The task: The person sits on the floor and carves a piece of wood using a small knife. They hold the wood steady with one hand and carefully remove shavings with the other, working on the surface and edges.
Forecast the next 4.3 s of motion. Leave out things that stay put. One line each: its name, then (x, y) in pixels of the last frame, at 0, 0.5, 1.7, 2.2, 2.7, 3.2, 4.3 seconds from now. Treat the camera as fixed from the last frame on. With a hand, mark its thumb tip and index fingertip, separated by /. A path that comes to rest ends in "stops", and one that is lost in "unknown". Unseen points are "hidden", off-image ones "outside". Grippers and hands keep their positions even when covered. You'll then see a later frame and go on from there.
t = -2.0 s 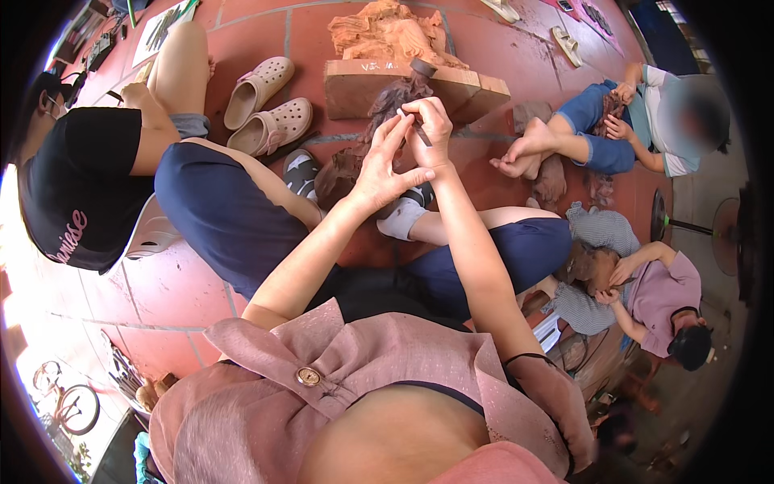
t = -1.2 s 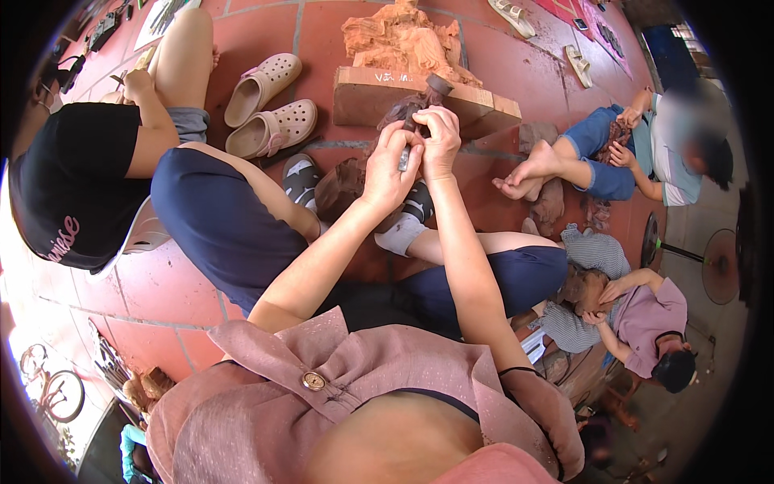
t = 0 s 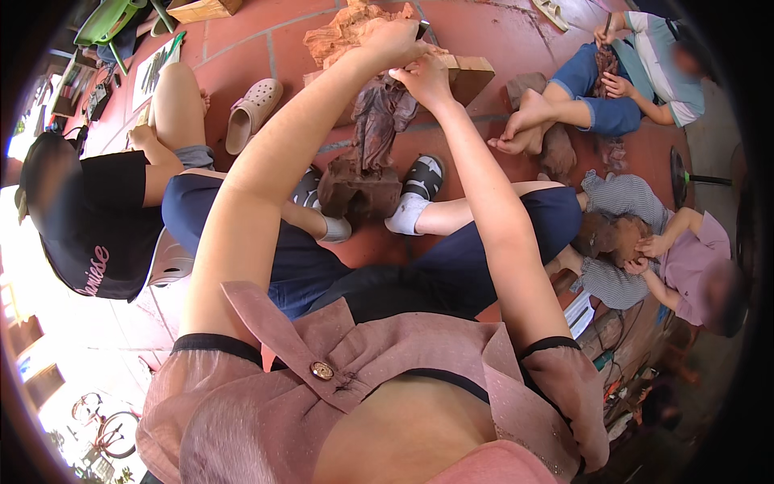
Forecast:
small metal carving knife: (421, 31) (425, 35) (385, 30) (370, 37) (396, 45) (408, 47) hidden
left hand: (421, 45)/(408, 42) (421, 43)/(411, 41) (390, 43)/(378, 46) (380, 44)/(369, 53) (398, 58)/(389, 53) (410, 57)/(405, 49) (371, 152)/(372, 151)
right hand: (391, 70)/(403, 64) (392, 67)/(402, 66) (371, 72)/(387, 66) (366, 71)/(377, 58) (374, 83)/(382, 76) (384, 83)/(392, 75) (378, 138)/(376, 130)

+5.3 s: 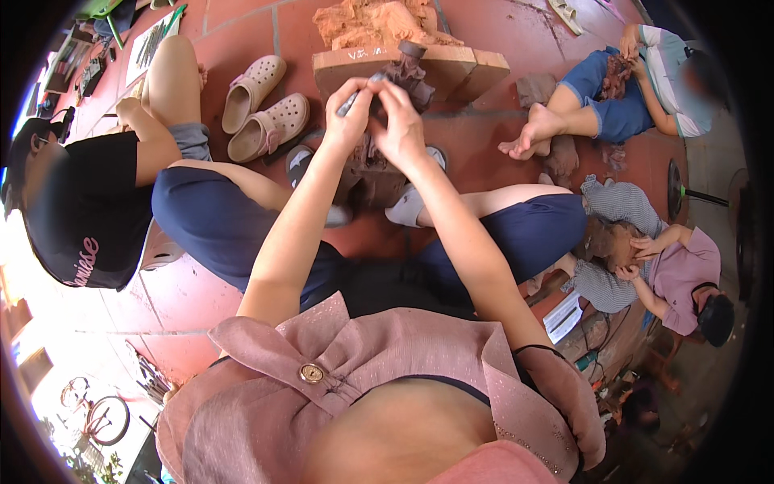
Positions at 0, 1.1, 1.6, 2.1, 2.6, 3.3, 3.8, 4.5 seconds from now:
small metal carving knife: (348, 103) (358, 126) (368, 115) (402, 123) (390, 118) (385, 114) (395, 125) (390, 131)
left hand: (368, 91)/(376, 89) (376, 107)/(383, 105) (383, 94)/(390, 91) (413, 115)/(404, 95) (400, 103)/(399, 90) (397, 100)/(399, 94) (402, 111)/(402, 99) (401, 111)/(403, 103)
right hand: (371, 118)/(376, 87) (385, 127)/(388, 101) (390, 102)/(394, 83) (409, 103)/(404, 88) (402, 96)/(400, 83) (401, 97)/(402, 88) stops

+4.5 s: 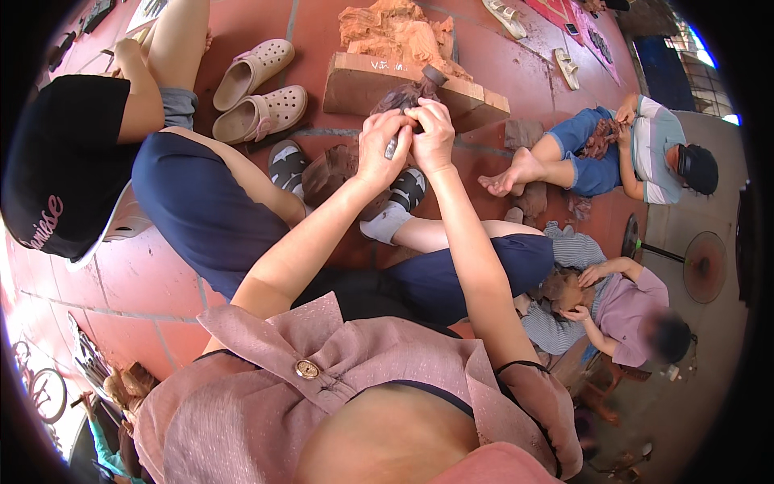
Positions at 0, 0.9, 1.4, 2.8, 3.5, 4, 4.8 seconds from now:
small metal carving knife: (392, 146) (403, 145) (387, 137) (456, 127) (442, 161) (455, 110) (446, 103)
left hand: (408, 130)/(411, 122) (416, 130)/(414, 113) (404, 131)/(405, 119) (373, 154)/(377, 128) (382, 196)/(384, 185) (382, 196)/(387, 185) (427, 163)/(412, 107)
right hand: (408, 118)/(410, 113) (414, 115)/(414, 109) (407, 116)/(408, 114) (437, 108)/(440, 110) (425, 143)/(430, 141) (435, 112)/(438, 110) (419, 101)/(421, 95)

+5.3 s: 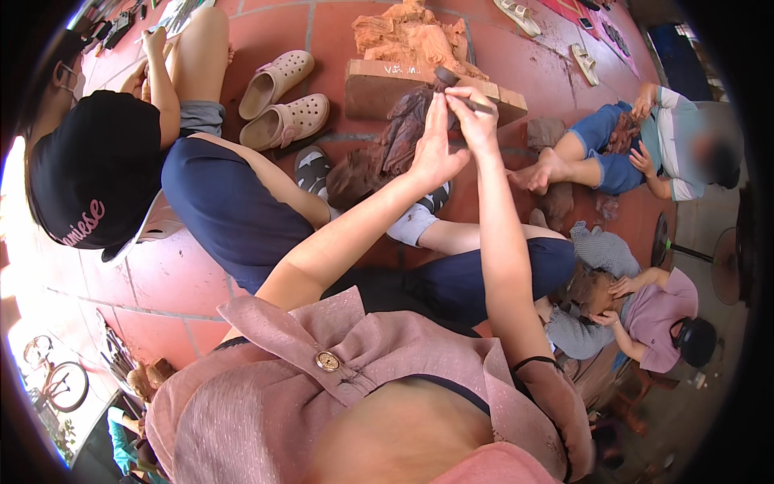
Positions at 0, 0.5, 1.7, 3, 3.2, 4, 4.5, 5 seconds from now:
small metal carving knife: (475, 105) (477, 107) (432, 155) hidden hidden hidden (396, 191) hidden
left hand: (461, 150)/(434, 93) (461, 174)/(459, 130) (450, 167)/(423, 136) (414, 118)/(415, 108) (400, 108)/(409, 104) (361, 134)/(373, 130) (413, 189)/(411, 173) (405, 152)/(409, 152)
right hand: (448, 99)/(447, 94) (448, 99)/(449, 96) (428, 127)/(425, 123) (417, 115)/(421, 102) (406, 112)/(414, 97) (383, 163)/(389, 138) (404, 179)/(411, 160) (407, 148)/(412, 132)

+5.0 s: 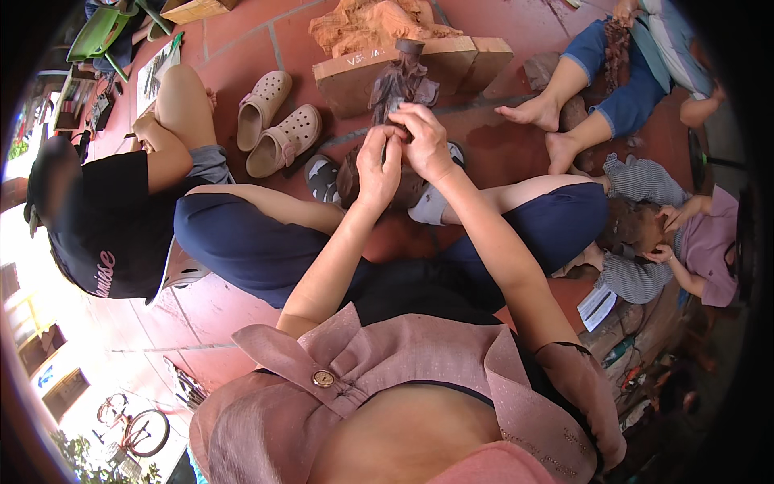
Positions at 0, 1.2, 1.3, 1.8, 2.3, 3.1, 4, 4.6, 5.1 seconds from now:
small metal carving knife: hidden hidden hidden hidden hidden (397, 190) (398, 165) (395, 163) (392, 161)
left hand: (393, 136)/(398, 134) (383, 125)/(390, 126) (384, 120)/(391, 121) (377, 130)/(385, 131) (380, 116)/(387, 118) (413, 178)/(411, 170) (408, 151)/(408, 145) (405, 145)/(406, 141) (401, 144)/(403, 140)
right hand: (396, 130)/(394, 113) (390, 126)/(388, 113) (391, 120)/(389, 107) (387, 131)/(383, 118) (392, 114)/(388, 101) (406, 168)/(404, 155) (408, 139)/(399, 125) stops

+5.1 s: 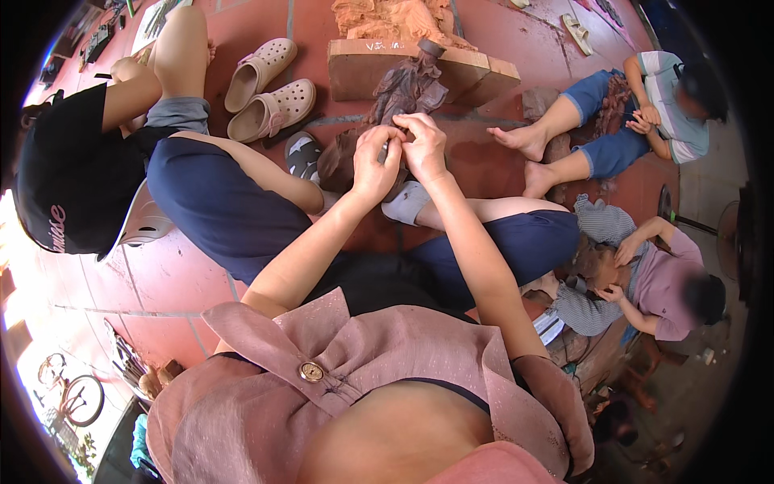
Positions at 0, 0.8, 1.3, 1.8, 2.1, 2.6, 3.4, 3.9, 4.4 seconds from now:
small metal carving knife: (383, 154) (464, 50) (434, 57) (425, 54) (426, 51) (428, 54) (424, 80) (442, 73) hidden
left hand: (397, 139)/(400, 136) (453, 63)/(454, 52) (427, 70)/(433, 63) (429, 65)/(427, 54) (437, 63)/(417, 52) (433, 63)/(417, 53) (430, 73)/(434, 66) (431, 79)/(436, 67) (430, 86)/(436, 76)
right hand: (402, 132)/(398, 116) (424, 73)/(437, 60) (409, 80)/(420, 73) (405, 78)/(418, 74) (405, 75)/(418, 75) (406, 75)/(416, 69) (400, 87)/(412, 59) (402, 86)/(410, 63) (402, 87)/(412, 71)

